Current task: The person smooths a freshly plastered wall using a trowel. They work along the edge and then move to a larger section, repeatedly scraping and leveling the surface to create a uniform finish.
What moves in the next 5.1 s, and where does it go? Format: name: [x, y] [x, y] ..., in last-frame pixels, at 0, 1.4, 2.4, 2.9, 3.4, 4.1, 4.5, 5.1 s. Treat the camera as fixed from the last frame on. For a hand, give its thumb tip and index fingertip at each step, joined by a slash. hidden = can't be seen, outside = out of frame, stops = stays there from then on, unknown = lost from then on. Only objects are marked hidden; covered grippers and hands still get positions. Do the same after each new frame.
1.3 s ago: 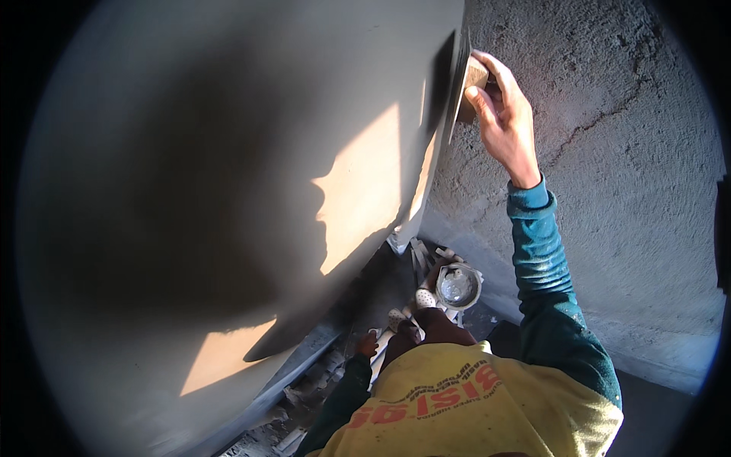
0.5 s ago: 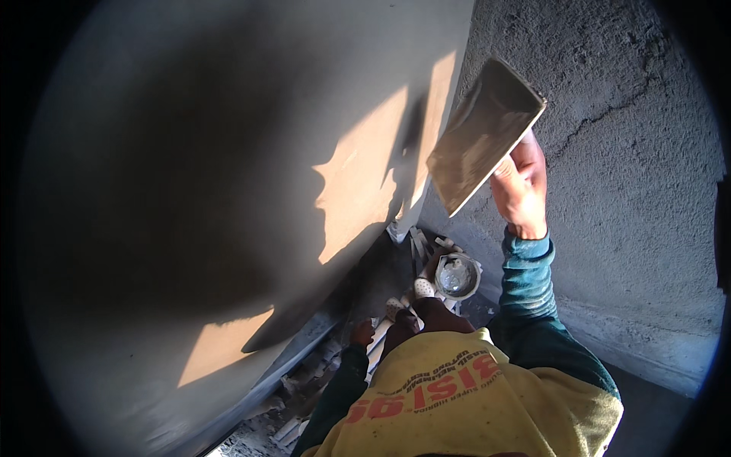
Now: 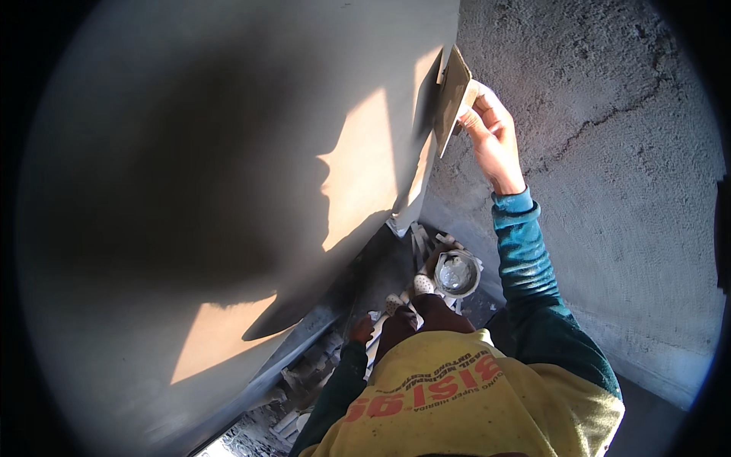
metal plastering trowel with wooden handle: [455, 101] [524, 13] [525, 36] [471, 67] [500, 38] [470, 166] [459, 207] [437, 201]
left hand: [369, 314]/[374, 319] [373, 314]/[378, 314] [384, 330]/[386, 325] [380, 336]/[381, 326] [381, 334]/[382, 321] [384, 292]/[382, 285] [363, 328]/[359, 329] [388, 344]/[390, 345]
right hand: [457, 108]/[456, 81] [524, 12]/outside [526, 33]/[537, 4] [474, 71]/[488, 40] [506, 50]/[515, 11] [474, 168]/[483, 143] [462, 207]/[461, 190] [455, 206]/[442, 182]

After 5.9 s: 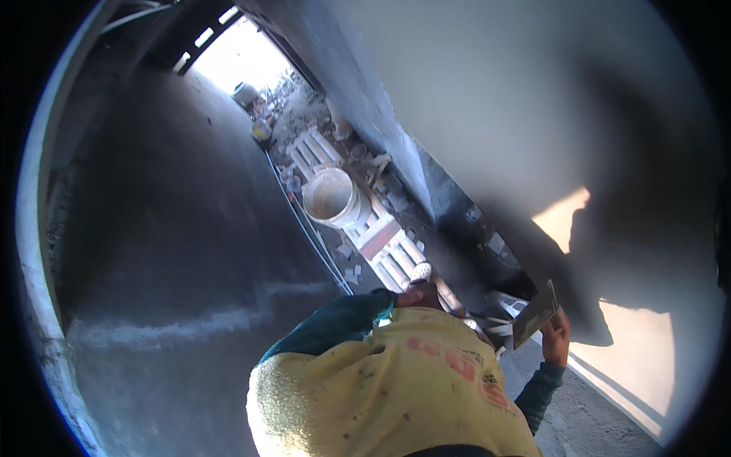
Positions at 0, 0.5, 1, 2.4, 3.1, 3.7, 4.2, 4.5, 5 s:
metal plastering trowel with wooden handle: [535, 314] [497, 266] [501, 268] [472, 366] [486, 367] [504, 355] [484, 342] stops
large white plastic bucket: [335, 199] [335, 199] [335, 199] [336, 201] [324, 184] [312, 174] stops
flat reddish rectangular block: [379, 240] [379, 240] [379, 240] [379, 240] [379, 240] [379, 240] [379, 240] [390, 236] [356, 200]
left hand: [426, 301]/[416, 305] [417, 266]/[409, 277] [376, 218]/[386, 220] [337, 219]/[344, 232] [313, 200]/[319, 202] [308, 183]/[311, 182] [368, 233]/[367, 230] [379, 247]/[380, 244] [341, 213]/[338, 208]
right hand: [542, 320]/[544, 301] [504, 267]/[506, 253] [507, 269]/[508, 256] [474, 361]/[477, 360] [488, 361]/[494, 361] [507, 351]/[510, 353] [485, 337]/[489, 338] [477, 341]/[483, 346] [474, 342]/[477, 344]

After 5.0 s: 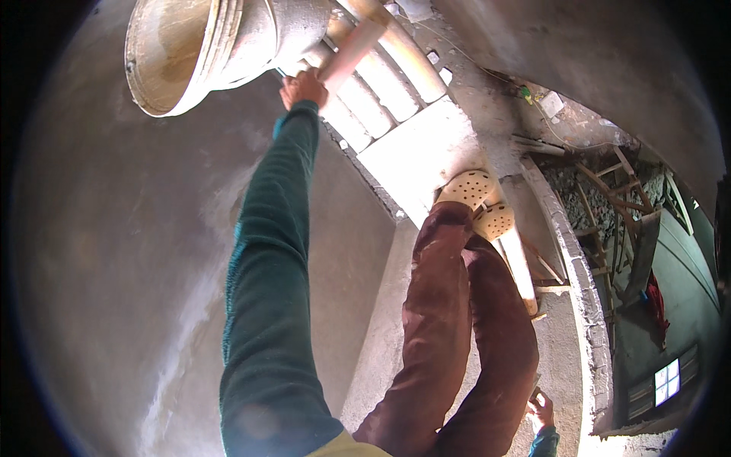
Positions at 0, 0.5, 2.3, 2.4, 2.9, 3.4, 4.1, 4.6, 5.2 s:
metal plastering trowel with wooden handle: [535, 392] [523, 396] hidden hidden [561, 391] outside hidden hidden hidden
flat reddish rectangular block: [352, 54] [322, 68] [322, 68] [322, 68] [322, 68] [322, 68] hidden hidden hidden
left hand: [315, 85]/[305, 71] [410, 144]/[399, 113] unknown
right hand: [528, 397]/[529, 391] [525, 396]/[528, 387] [605, 331]/[604, 314] [596, 330]/[596, 314] [568, 397]/[570, 386] outside unknown

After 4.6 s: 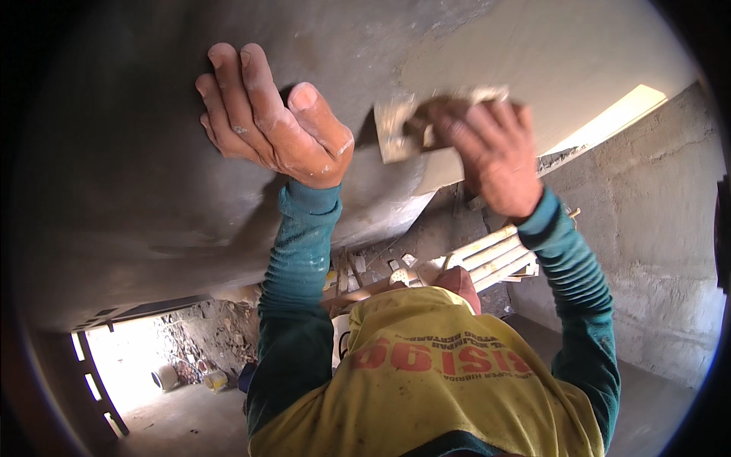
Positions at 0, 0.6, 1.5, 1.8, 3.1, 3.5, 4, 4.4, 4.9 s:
metal plastering trowel with wooden handle: [434, 122] [435, 14] [435, 166] [541, 67] [542, 53] hidden hidden outside hidden
left hand: [300, 86]/[251, 45] [295, 82]/[252, 43] [304, 92]/[241, 58] [296, 101]/[255, 69] [318, 94]/[272, 67] [327, 93]/[279, 63] outside unknown
right hand: [465, 139]/[439, 119] [487, 58]/[467, 21] [457, 182]/[443, 163] [564, 92]/[556, 44] [565, 74]/[561, 33] unknown

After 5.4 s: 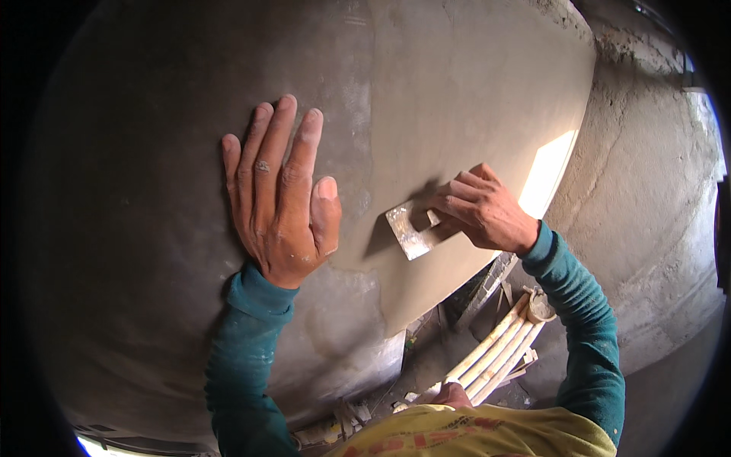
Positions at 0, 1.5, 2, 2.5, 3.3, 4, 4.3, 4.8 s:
metal plastering trowel with wooden handle: [427, 221] [395, 29] [433, 2] [463, 69] [382, 100] [478, 46] [455, 15] [455, 143]
left hand: [319, 176]/[310, 114] [315, 181]/[312, 119] [325, 183]/[312, 125] [320, 180]/[307, 125] [305, 184]/[302, 127] unknown
right hand: [449, 218]/[438, 208] [431, 42]/[418, 6] [462, 14]/outside [473, 87]/[473, 60] [409, 108]/[405, 72] [489, 52]/[484, 32] [476, 23]/outside [475, 153]/[473, 135]

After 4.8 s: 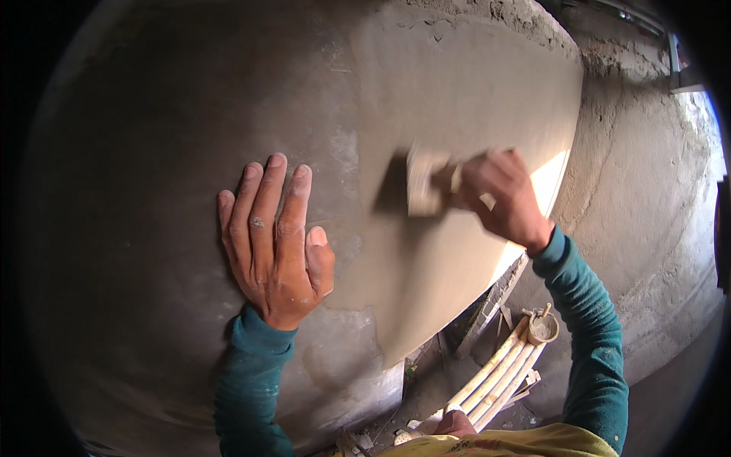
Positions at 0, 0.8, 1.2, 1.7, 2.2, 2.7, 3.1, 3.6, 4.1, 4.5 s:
metal plastering trowel with wooden handle: [443, 183] [465, 56] [486, 70] [494, 54] [462, 72] [376, 146] [485, 111] [437, 72] [429, 163] [481, 84]
left hand: [306, 226]/[298, 172] [307, 233]/[301, 177] [304, 232]/[302, 175] [318, 229]/[308, 174] [318, 232]/[306, 177] [309, 232]/[300, 176] [306, 232]/[301, 176] [305, 216]/[303, 161] [311, 102]/[304, 52] [307, 120]/[308, 65]
right hand: [464, 191]/[460, 174] [467, 33]/[486, 38] [487, 49]/[501, 58] [497, 34]/[508, 47] [461, 55]/[466, 62] [368, 145]/[368, 114] [506, 103]/[475, 84] [455, 82]/[452, 52] [464, 171]/[448, 166] [483, 78]/[486, 65]

